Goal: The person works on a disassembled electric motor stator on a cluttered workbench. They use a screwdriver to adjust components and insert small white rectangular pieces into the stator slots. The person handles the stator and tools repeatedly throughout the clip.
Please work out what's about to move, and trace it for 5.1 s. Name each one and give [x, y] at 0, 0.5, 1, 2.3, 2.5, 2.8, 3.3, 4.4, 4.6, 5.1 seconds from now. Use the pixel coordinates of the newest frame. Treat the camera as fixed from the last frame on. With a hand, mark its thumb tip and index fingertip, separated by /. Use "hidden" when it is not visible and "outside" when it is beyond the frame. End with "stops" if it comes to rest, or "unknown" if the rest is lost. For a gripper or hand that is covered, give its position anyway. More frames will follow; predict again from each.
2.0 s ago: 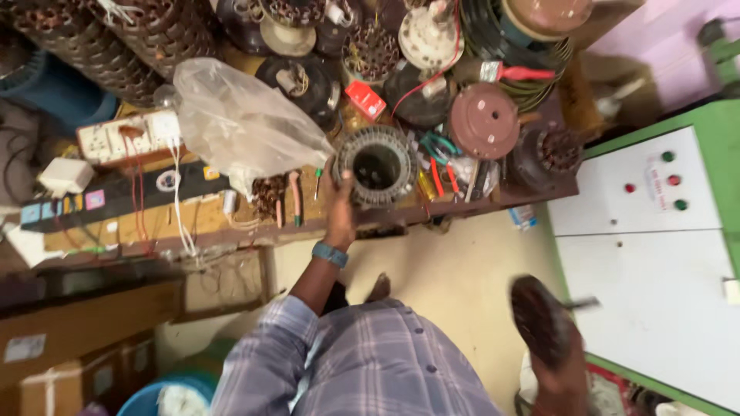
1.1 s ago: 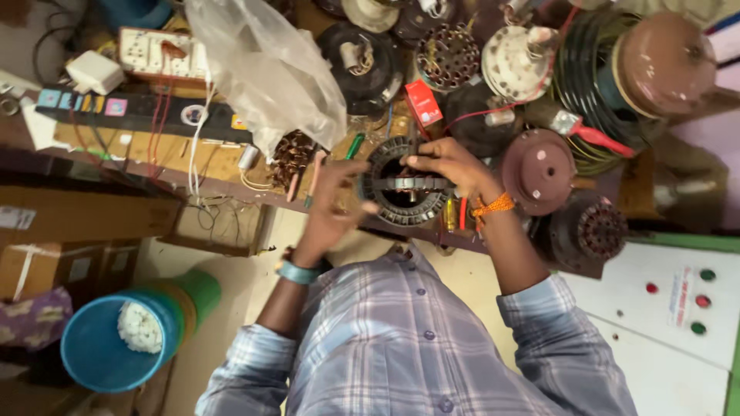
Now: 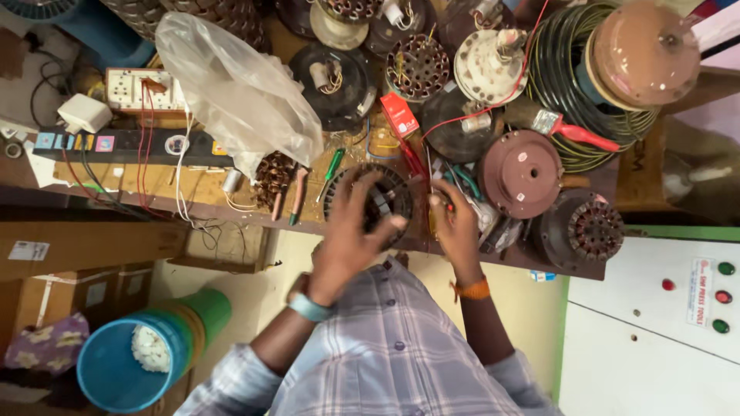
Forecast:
copper-wound stator with shaft: [375, 206] [378, 190] [380, 181] [377, 189] [379, 185] [383, 180] [382, 183] [383, 180] [386, 182] [385, 189]
left hand: [397, 217]/[382, 168] [370, 229]/[395, 168] [374, 196]/[387, 146] [372, 199]/[385, 174] [378, 197]/[385, 169] [379, 195]/[391, 157] [379, 193]/[391, 160] [380, 194]/[380, 158] [379, 195]/[380, 169] [380, 198]/[379, 177]
right hand: [429, 201]/[428, 188] [411, 232]/[405, 216] [435, 216]/[432, 203] [394, 190]/[391, 195] [414, 198]/[403, 194] [415, 199]/[400, 185] [414, 205]/[398, 186] [415, 185]/[403, 159] [407, 194]/[395, 164] [399, 197]/[391, 164]

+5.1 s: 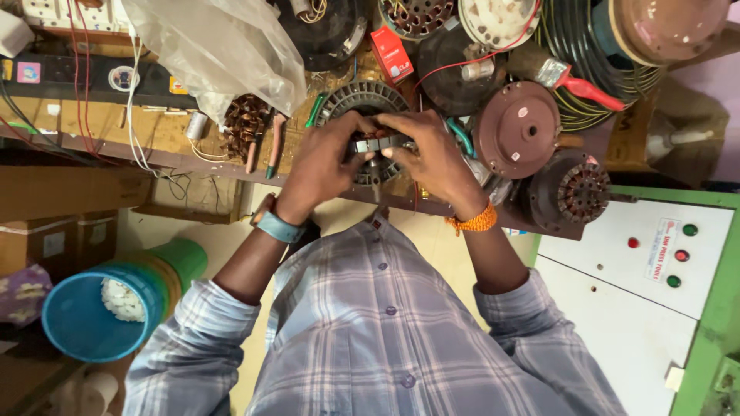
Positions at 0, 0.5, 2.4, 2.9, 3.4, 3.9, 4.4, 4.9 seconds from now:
left hand: [369, 154]/[368, 130] [365, 151]/[366, 115] unknown
right hand: [390, 153]/[382, 115] [451, 167]/[445, 160] [436, 222]/[444, 227] [427, 278]/[427, 285] [434, 295]/[429, 298] [461, 338]/[453, 330] [430, 329]/[422, 325] [418, 303]/[412, 298]

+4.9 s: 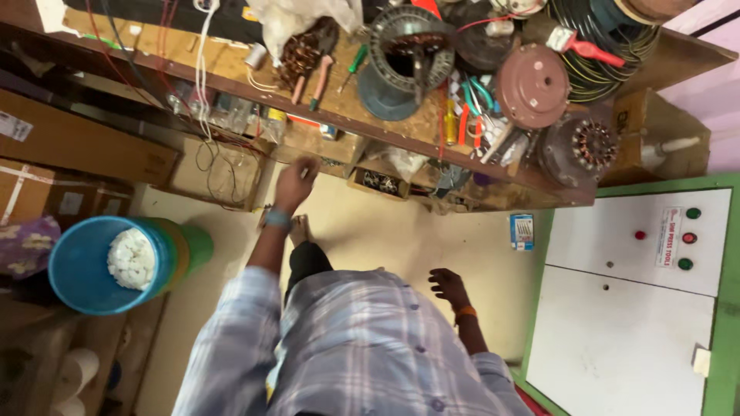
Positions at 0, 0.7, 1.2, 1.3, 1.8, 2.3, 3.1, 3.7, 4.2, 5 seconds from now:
copper-wound stator with shaft: [416, 46] [416, 46] [416, 46] [416, 46] [422, 50] [424, 58] [421, 63] [426, 62] [424, 57] [421, 64]
green-handled screwdriver: [354, 64] [335, 64] [429, 141] [460, 118] [478, 66] [475, 65] [464, 82] [478, 67] [468, 65] [468, 64]
left hand: [325, 162]/[318, 154] [330, 68]/[335, 67] [404, 138]/[407, 144] [403, 120]/[404, 121] [419, 68]/[426, 25] [414, 72]/[435, 40] [409, 79]/[435, 47] [415, 78]/[436, 45] [425, 77]/[435, 32] [426, 77]/[428, 49]
right hand: [427, 263]/[420, 261] [466, 269]/[460, 264] [438, 134]/[436, 115] [473, 113]/[474, 96] [470, 75]/[486, 48] [469, 73]/[476, 53] [445, 81]/[453, 68] [473, 69]/[478, 60] [463, 71]/[466, 60] [457, 73]/[458, 60]

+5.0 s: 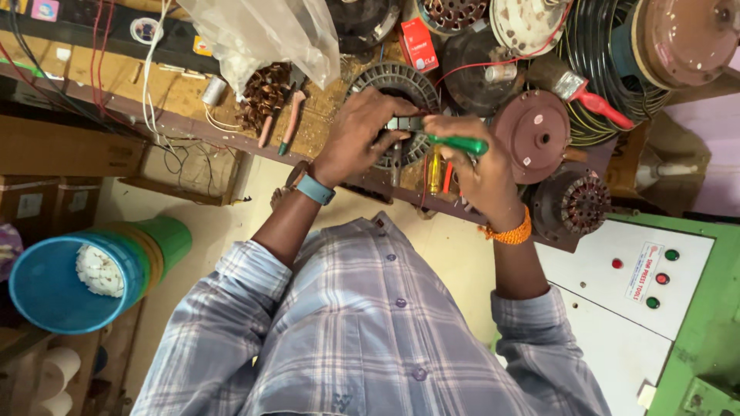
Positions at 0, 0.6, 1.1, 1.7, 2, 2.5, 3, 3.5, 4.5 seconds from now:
green-handled screwdriver: [451, 142] [475, 146] [443, 145] [485, 143] [442, 111] hidden hidden hidden hidden
left hand: [406, 136]/[410, 108] [401, 132]/[408, 104] [394, 137]/[409, 104] [390, 135]/[405, 102] [394, 141]/[411, 100] [398, 128]/[415, 105] [391, 136]/[413, 113] [394, 139]/[404, 102] [314, 154]/[283, 106]
right hand: [439, 148]/[440, 137] [472, 149]/[476, 138] [439, 148]/[439, 136] [469, 143]/[473, 128] [444, 101]/[443, 99] [420, 131]/[419, 95] [409, 141]/[413, 103] [406, 140]/[411, 105] [454, 171]/[449, 160]

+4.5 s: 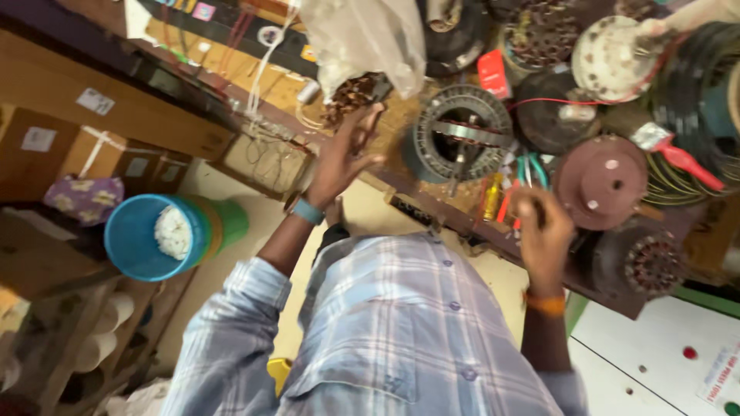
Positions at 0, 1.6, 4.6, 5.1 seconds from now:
bundle of scrap copper coils: [350, 98] [350, 98] [356, 122] [367, 121]
left hand: [384, 162]/[367, 115] [338, 23]/[332, 26] unknown
right hand: [517, 202]/[513, 191] [356, 161]/[356, 154] [359, 118]/[352, 109] [364, 115]/[361, 105]

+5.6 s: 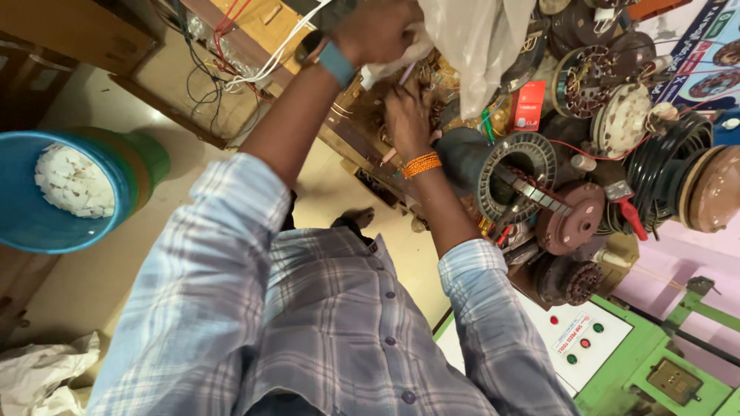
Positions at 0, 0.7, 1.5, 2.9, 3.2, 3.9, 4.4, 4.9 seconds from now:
copper-wound stator with shaft: [536, 195] [536, 195] [541, 197] [533, 174] [532, 181] [530, 179] [528, 180] [519, 197]
translucent plastic bag: [468, 44] [467, 74] stops
bundle of scrap copper coils: [393, 116] [410, 116] stops
small white insulation piece: hidden [393, 153] [508, 220] [534, 186] [528, 190] [536, 190] [535, 191] hidden
left hand: [423, 34]/[430, 20] [387, 155]/[387, 154] [489, 200]/[544, 181] [514, 180]/[543, 170] [520, 190]/[550, 168] [516, 186]/[533, 171] [509, 188]/[531, 176] [501, 214]/[543, 196]
right hand: [388, 93]/[379, 81] [384, 156]/[394, 136] [511, 223]/[515, 218] [541, 195]/[550, 188] [529, 195]/[539, 192] [539, 204]/[544, 195] [535, 203]/[542, 196] [518, 212]/[564, 205]

